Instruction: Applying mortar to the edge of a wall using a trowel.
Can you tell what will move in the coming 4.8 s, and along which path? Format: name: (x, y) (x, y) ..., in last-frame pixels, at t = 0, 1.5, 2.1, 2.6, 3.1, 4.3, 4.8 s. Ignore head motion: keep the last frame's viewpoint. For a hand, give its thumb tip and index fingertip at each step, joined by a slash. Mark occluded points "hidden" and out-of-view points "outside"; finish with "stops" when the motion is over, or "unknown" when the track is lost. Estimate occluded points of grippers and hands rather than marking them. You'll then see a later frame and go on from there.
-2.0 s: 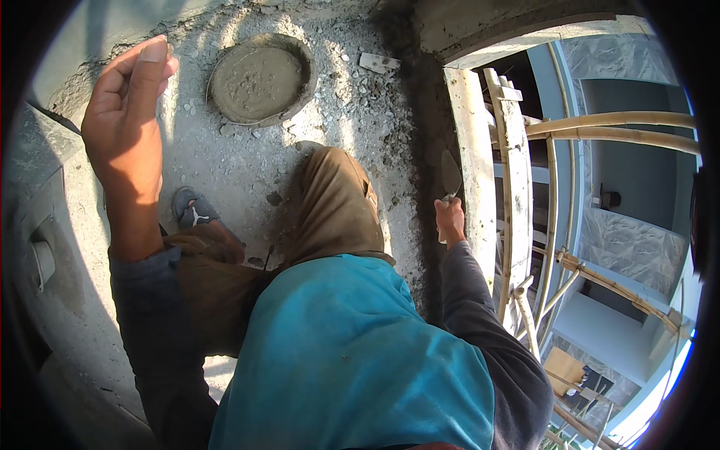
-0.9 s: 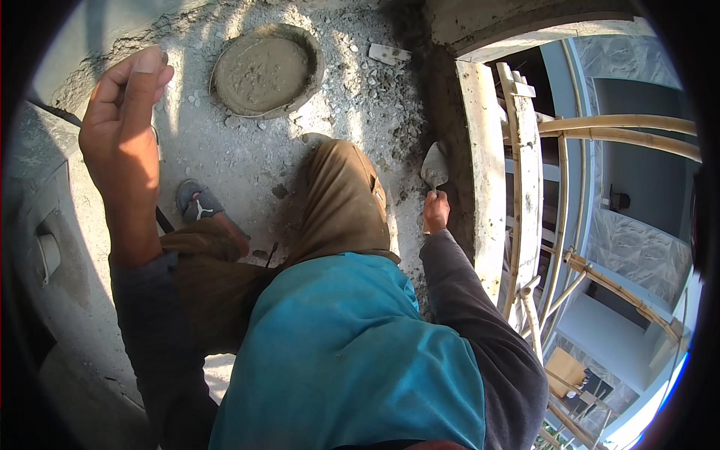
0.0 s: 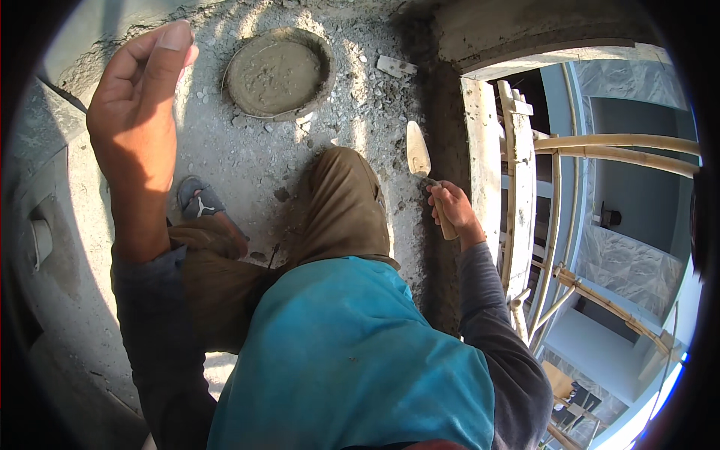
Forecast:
metal trowel with wooden handle: (421, 164) (369, 141) (322, 106) (277, 102) (307, 108) (450, 128) (452, 143)
left hand: (176, 34)/(176, 29) (176, 28)/(185, 26) (206, 22)/(207, 16) (162, 20)/(164, 17) (174, 29)/(182, 26) (176, 29)/(181, 27) (188, 26)/(194, 20)
right hand: (436, 182)/(430, 184) (398, 150)/(389, 157) (348, 121)/(353, 118) (297, 100)/(305, 104) (336, 131)/(335, 134) (444, 140)/(443, 146) (447, 155)/(446, 162)

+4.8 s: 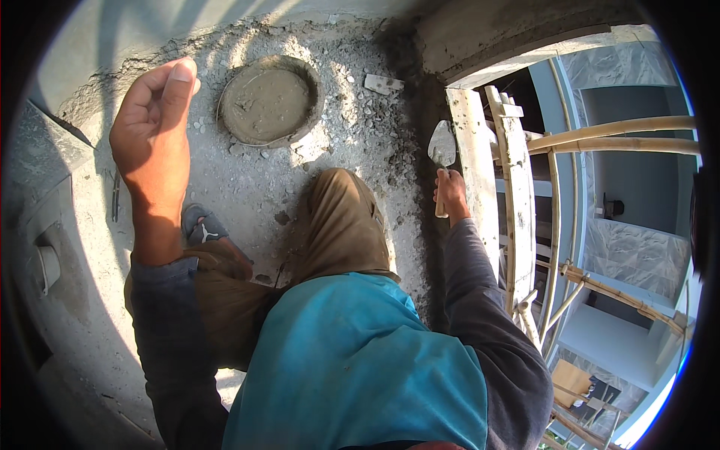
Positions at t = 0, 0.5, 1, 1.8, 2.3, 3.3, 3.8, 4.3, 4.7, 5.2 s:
metal trowel with wooden handle: (443, 154) (433, 149) (382, 118) (297, 119) (412, 127) (428, 120) (402, 121) (418, 124) (313, 96) (272, 133)
left hand: (178, 70)/(184, 61) (178, 69)/(184, 61) (171, 66)/(170, 62) (166, 62)/(169, 54) (167, 67)/(172, 64) (168, 66)/(171, 63) (179, 60)/(183, 53) (175, 68)/(178, 64) (198, 64)/(199, 57) (138, 85)/(139, 80)
right hand: (439, 167)/(439, 173) (431, 168)/(435, 172) (398, 135)/(400, 137) (312, 136)/(322, 134) (417, 144)/(409, 151) (422, 128)/(423, 141) (400, 144)/(410, 144) (420, 131)/(414, 139) (338, 107)/(342, 102) (294, 127)/(304, 126)

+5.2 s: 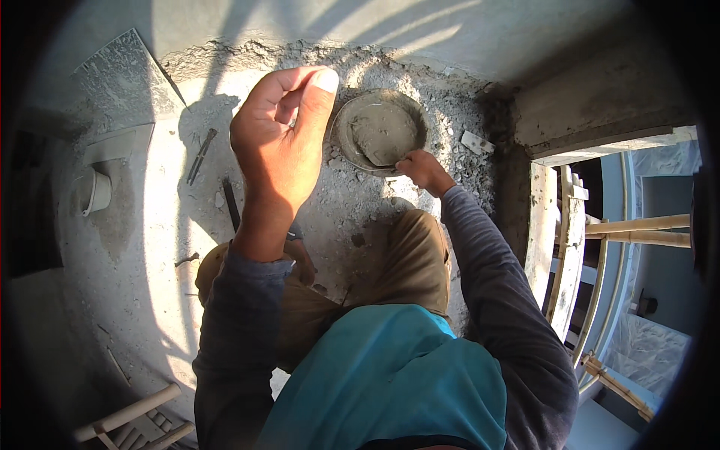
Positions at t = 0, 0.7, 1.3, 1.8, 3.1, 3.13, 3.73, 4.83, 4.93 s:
metal trowel with wooden handle: (379, 161) (468, 211) (459, 262) (494, 305) (423, 153) (428, 155) (462, 296) (407, 127) (400, 129)
left hand: (329, 78)/(323, 71) (335, 76)/(332, 75) (331, 81)/(329, 74) (336, 78)/(335, 69) (340, 71)/(340, 67) (332, 73)/(333, 69) (345, 64)/(338, 65) (359, 68)/(349, 60) (345, 67)/(334, 61)
right hand: (401, 163)/(408, 164) (467, 232)/(473, 232) (470, 289)/(467, 291) (499, 321)/(492, 325) (434, 179)/(442, 180) (437, 182)/(444, 183) (472, 322)/(468, 320) (419, 139)/(420, 140) (411, 141)/(411, 141)

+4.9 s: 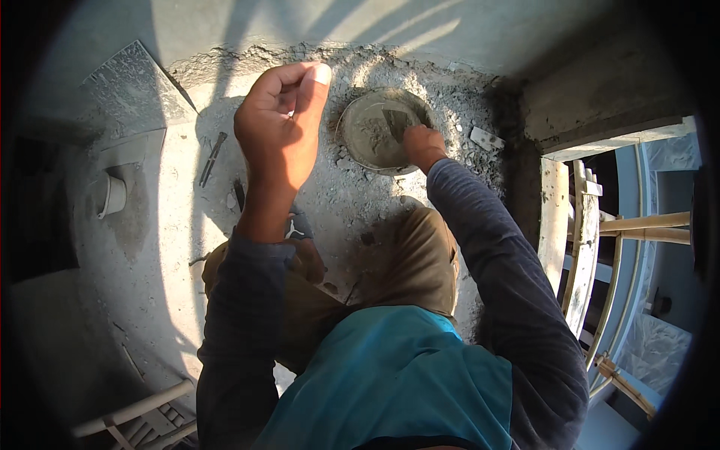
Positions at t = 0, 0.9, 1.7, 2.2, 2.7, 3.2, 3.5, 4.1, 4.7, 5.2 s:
metal trowel with wooden handle: (401, 126) (421, 153) (449, 193) (475, 273) (460, 264) (453, 271) (430, 279) (478, 255) (496, 268) (442, 270)
left hand: (320, 71)/(312, 65) (247, 250)/(235, 243) (369, 257)/(371, 241) (382, 250)/(386, 239) (337, 216)/(335, 205) (336, 209)/(333, 198) (319, 201)/(315, 191) (313, 196)/(308, 188) (314, 196)/(309, 188) (319, 199)/(316, 190)
right hand: (412, 137)/(413, 137) (435, 179)/(444, 173) (457, 229)/(465, 226) (480, 309)/(489, 303) (460, 295)/(467, 290) (453, 301)/(458, 297) (442, 297)/(437, 298) (473, 275)/(478, 273) (490, 285)/(496, 286) (450, 303)/(452, 297)

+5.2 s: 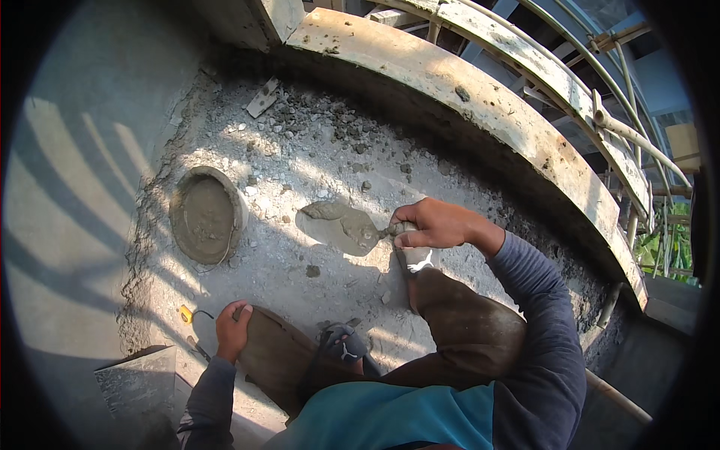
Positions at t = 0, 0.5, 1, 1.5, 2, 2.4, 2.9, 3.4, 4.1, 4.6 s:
metal trowel with wooden handle: (356, 231) (392, 183) (227, 191) (233, 221) (301, 194) (367, 258) (457, 148) (430, 137) (412, 183) (442, 131)
right hand: (401, 239)/(402, 228) (426, 196)/(430, 199) (255, 179)/(255, 169) (240, 204)/(244, 193) (337, 204)/(340, 188) (409, 264)/(407, 249) (482, 164)/(482, 172) (450, 156)/(456, 146) (444, 204)/(451, 192) (470, 143)/(471, 151)

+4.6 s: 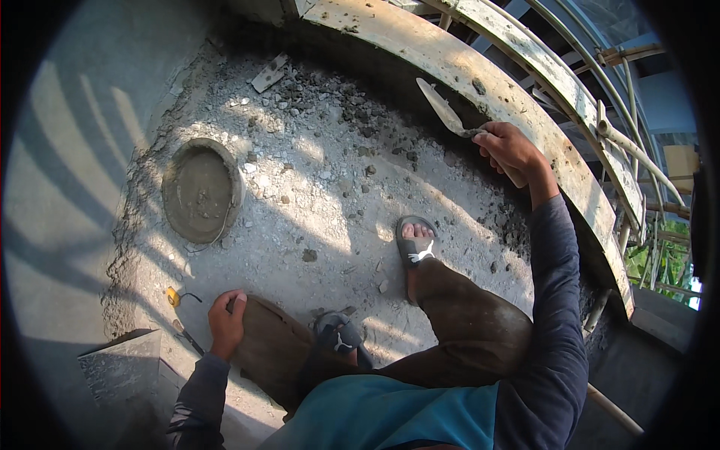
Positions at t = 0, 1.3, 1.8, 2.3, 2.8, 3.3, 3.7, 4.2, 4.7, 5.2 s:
metal trowel with wooden handle: (451, 120) (418, 126) (438, 114) (429, 123) (414, 215) (449, 147) (460, 130) (442, 153) (422, 130) (424, 138)
right hand: (479, 135)/(478, 142) (439, 150)/(444, 140) (452, 139)/(461, 131) (447, 156)/(457, 145) (456, 224)/(455, 222) (468, 176)/(474, 165) (475, 157)/(483, 147) (461, 187)/(469, 174) (454, 148)/(454, 154) (447, 162)/(453, 151)

